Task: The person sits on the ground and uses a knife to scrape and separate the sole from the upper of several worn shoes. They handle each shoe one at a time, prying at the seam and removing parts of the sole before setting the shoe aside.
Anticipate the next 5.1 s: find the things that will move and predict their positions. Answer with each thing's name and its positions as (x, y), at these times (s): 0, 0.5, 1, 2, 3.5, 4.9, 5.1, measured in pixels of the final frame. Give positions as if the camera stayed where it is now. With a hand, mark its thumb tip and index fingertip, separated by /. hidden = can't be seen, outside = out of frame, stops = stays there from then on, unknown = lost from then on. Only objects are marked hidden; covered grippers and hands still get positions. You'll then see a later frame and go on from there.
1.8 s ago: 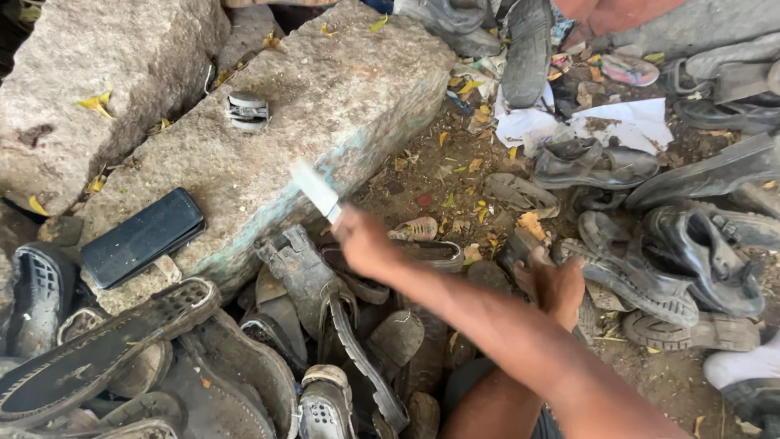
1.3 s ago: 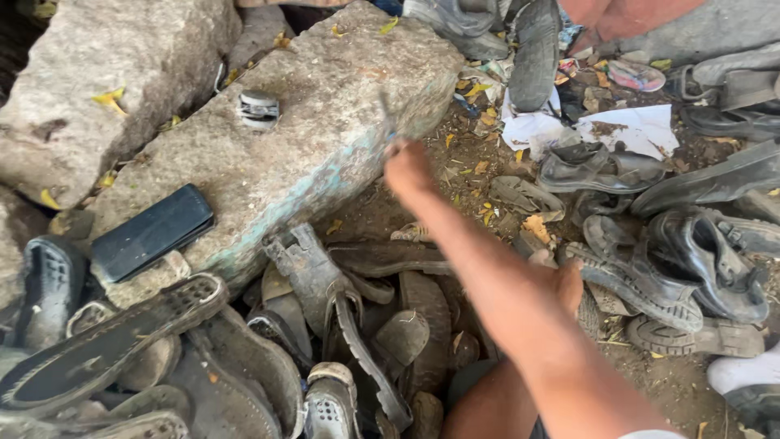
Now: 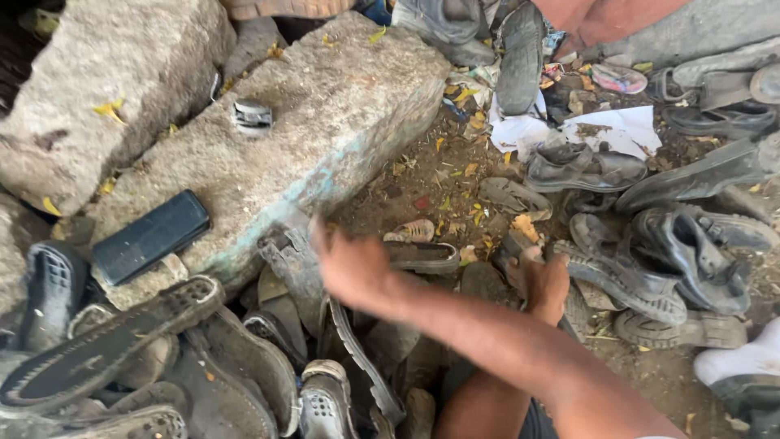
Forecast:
knife with a steel blade: (305, 227) (403, 269) outside outside (638, 403) (582, 396) (588, 399)
worn black shoe (upper): (518, 254) (532, 262) (576, 302) (641, 360) (635, 367) (639, 367) (635, 360)
left hand: (561, 267)/(524, 251) (548, 257)/(513, 243) (571, 278)/(527, 244) (651, 370)/(654, 368) (645, 375)/(639, 351) (643, 353)/(637, 327) (606, 355)/(607, 349)
right hand: (335, 251)/(327, 209) (420, 324)/(423, 290) outside outside (630, 425)/(634, 417) (573, 415)/(560, 408) (585, 417)/(571, 405)

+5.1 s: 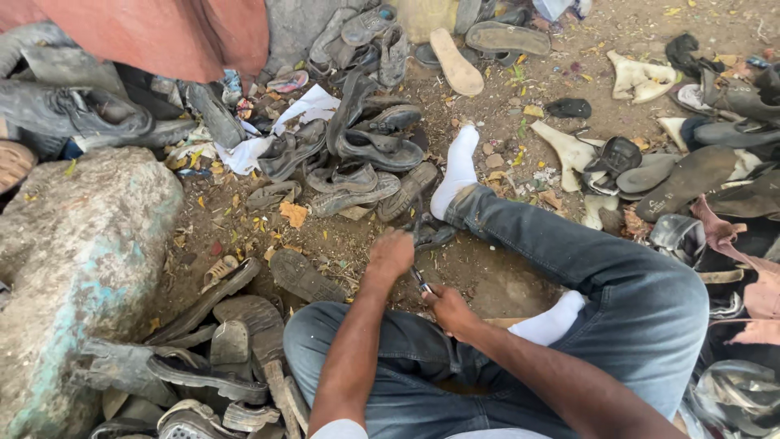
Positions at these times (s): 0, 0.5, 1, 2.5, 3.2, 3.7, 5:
knife with a steel blade: (419, 279) (426, 272) (454, 259) hidden (468, 287) (445, 253) (464, 240)
worn black shoe (upper): (424, 233) (428, 230) (443, 226) (444, 234) (444, 244) (385, 251) (429, 231)
left hand: (408, 245)/(409, 241) (422, 244)/(417, 240) (455, 227)/(445, 228) (442, 215)/(441, 219) (457, 269)/(456, 268) (437, 229)/(424, 224) (451, 220)/(444, 217)
right hand: (423, 291)/(418, 293) (424, 281)/(418, 281) (445, 264)/(446, 263) (426, 276)/(418, 274) (463, 291)/(461, 298) (437, 258)/(439, 257) (459, 244)/(460, 238)

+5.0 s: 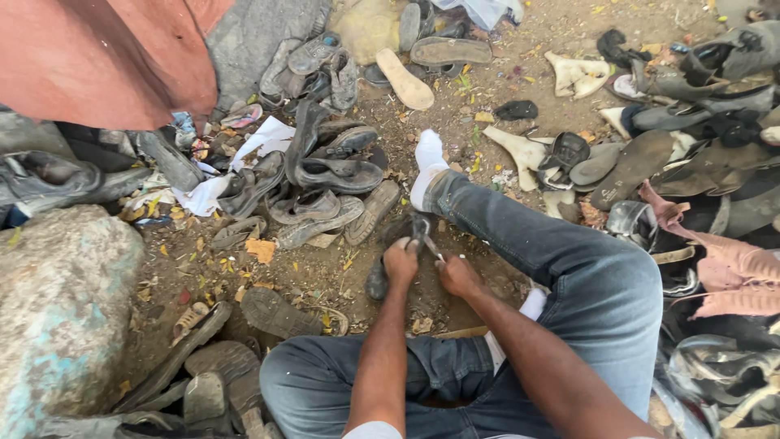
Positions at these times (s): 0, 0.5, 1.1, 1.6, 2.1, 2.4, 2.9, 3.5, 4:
knife with a steel blade: (435, 250) (427, 262) (430, 279) (426, 294) (422, 284) (429, 270) (424, 284) (425, 301) (410, 339)
left hand: (420, 232)/(413, 230) (408, 238)/(406, 238) (401, 234)/(402, 232) (390, 230)/(388, 226) (404, 269)/(402, 266) (419, 255)/(414, 249) (410, 249)/(407, 249) (399, 240)/(398, 240) (391, 241)/(392, 239)
right hand: (430, 255)/(432, 249) (425, 272)/(428, 272) (430, 291)/(433, 277) (427, 303)/(428, 293) (419, 289)/(423, 285) (421, 273)/(423, 266) (425, 293)/(430, 294) (426, 315)/(428, 310) (419, 353)/(419, 346)

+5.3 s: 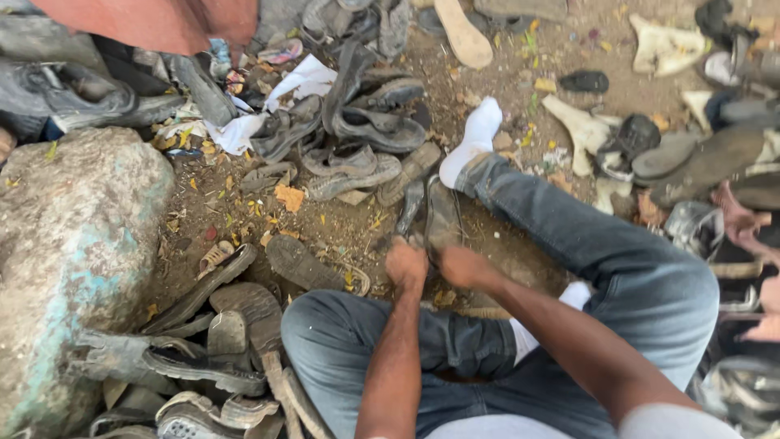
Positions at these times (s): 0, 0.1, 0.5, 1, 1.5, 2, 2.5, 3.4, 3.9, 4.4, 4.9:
knife with a steel blade: (437, 264) (438, 261) (438, 265) (498, 311) (468, 236) (445, 268) (454, 257) (479, 215) (474, 236) (477, 209) (474, 213)
worn black shoe (upper): (411, 217) (403, 220) (398, 240) (402, 265) (427, 199) (401, 207) hidden hidden hidden hidden hidden
dark brown shoe sole: (444, 219) (441, 222) (444, 224) (455, 229) (455, 229) (455, 229) (455, 229) (281, 296) hidden hidden hidden
small dusty dark shoe: (338, 161) (338, 161) (338, 161) (338, 161) (338, 161) (338, 161) (338, 161) (338, 161) (329, 161) (422, 216) (436, 204)
left hand: (413, 234)/(401, 242) (412, 241)/(398, 247) (414, 256)/(389, 256) (416, 286)/(401, 289) (448, 207)/(432, 202) (398, 228)/(386, 240) (696, 287)/(717, 228) (330, 313)/(320, 294) (378, 149)/(350, 144) (426, 252)/(413, 242) (430, 219)/(427, 212)
right hand: (441, 264)/(438, 260) (453, 275)/(448, 264) (467, 284)/(457, 267) (519, 316)/(525, 318) (475, 249)/(469, 241) (462, 282)/(459, 272) (463, 272)/(461, 262) (490, 242)/(493, 217) (480, 251)/(481, 232) (486, 233)/(489, 212) (484, 239)/(487, 214)

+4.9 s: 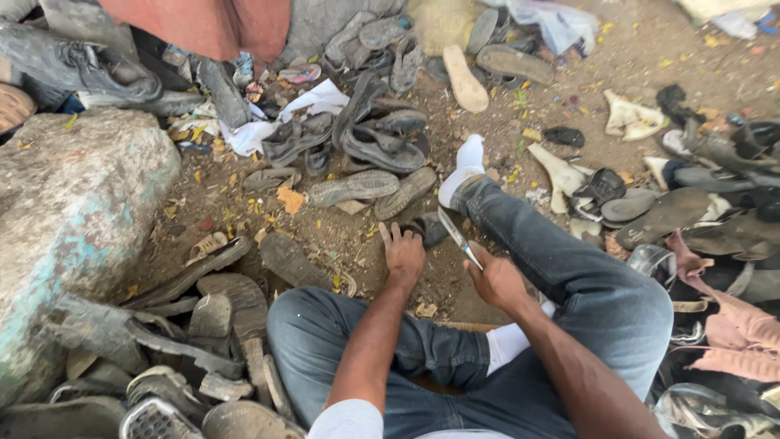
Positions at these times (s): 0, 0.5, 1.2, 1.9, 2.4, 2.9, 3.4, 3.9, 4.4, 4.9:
knife with a steel blade: (461, 240) (447, 247) (428, 245) (436, 266) (421, 261) (412, 283) (423, 288) (429, 283) (446, 269) (443, 287)
left hand: (420, 243)/(417, 236) (425, 246)/(422, 238) (426, 248)/(422, 240) (424, 234)/(413, 228) (422, 230)/(413, 230) (417, 223)/(417, 223) (424, 229)/(416, 233) (437, 243)/(432, 242) (456, 233)/(442, 228) (453, 233)/(454, 231)
right hand: (468, 265)/(472, 243) (453, 265)/(452, 246) (446, 284)/(442, 248) (434, 279)/(436, 262) (419, 276)/(418, 281) (411, 288)/(412, 276) (418, 299)/(417, 286) (420, 284)/(420, 275) (440, 273)/(441, 262) (439, 293)/(441, 281)

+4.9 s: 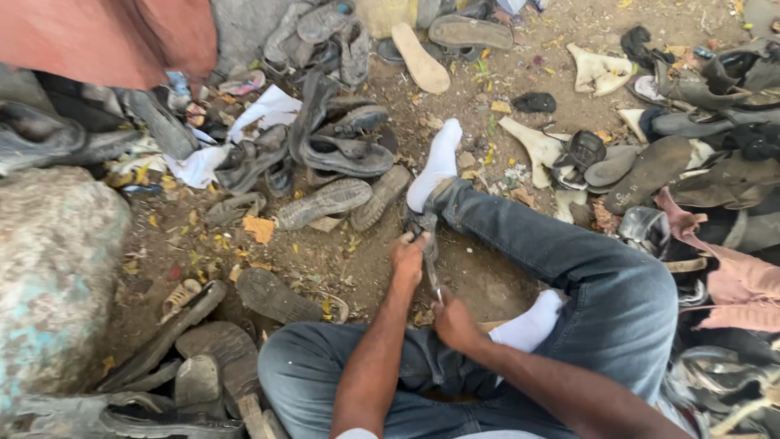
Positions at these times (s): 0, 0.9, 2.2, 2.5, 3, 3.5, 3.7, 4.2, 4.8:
knife with a steel blade: (434, 282) (421, 281) (422, 251) (421, 269) (409, 266) (422, 258) (415, 250) (407, 261) (409, 275)
small dusty dark shoe: (420, 230) (426, 232) (382, 248) (378, 250) (379, 246) (393, 235) (386, 235) (380, 244) (388, 234)
left hand: (433, 225)/(434, 223) (428, 209)/(429, 212) (414, 229)/(403, 230) (401, 227)/(393, 236) (382, 218)/(384, 235) (418, 239)/(400, 235) (405, 231)/(394, 226) (389, 226)/(383, 219) (391, 248)/(378, 236)
right hand: (431, 289)/(431, 275) (414, 274)/(414, 268) (414, 258)/(414, 246) (418, 277)/(418, 265) (411, 279)/(414, 265) (421, 264)/(423, 244) (412, 254)/(410, 238) (408, 268)/(407, 259) (405, 278)/(404, 274)

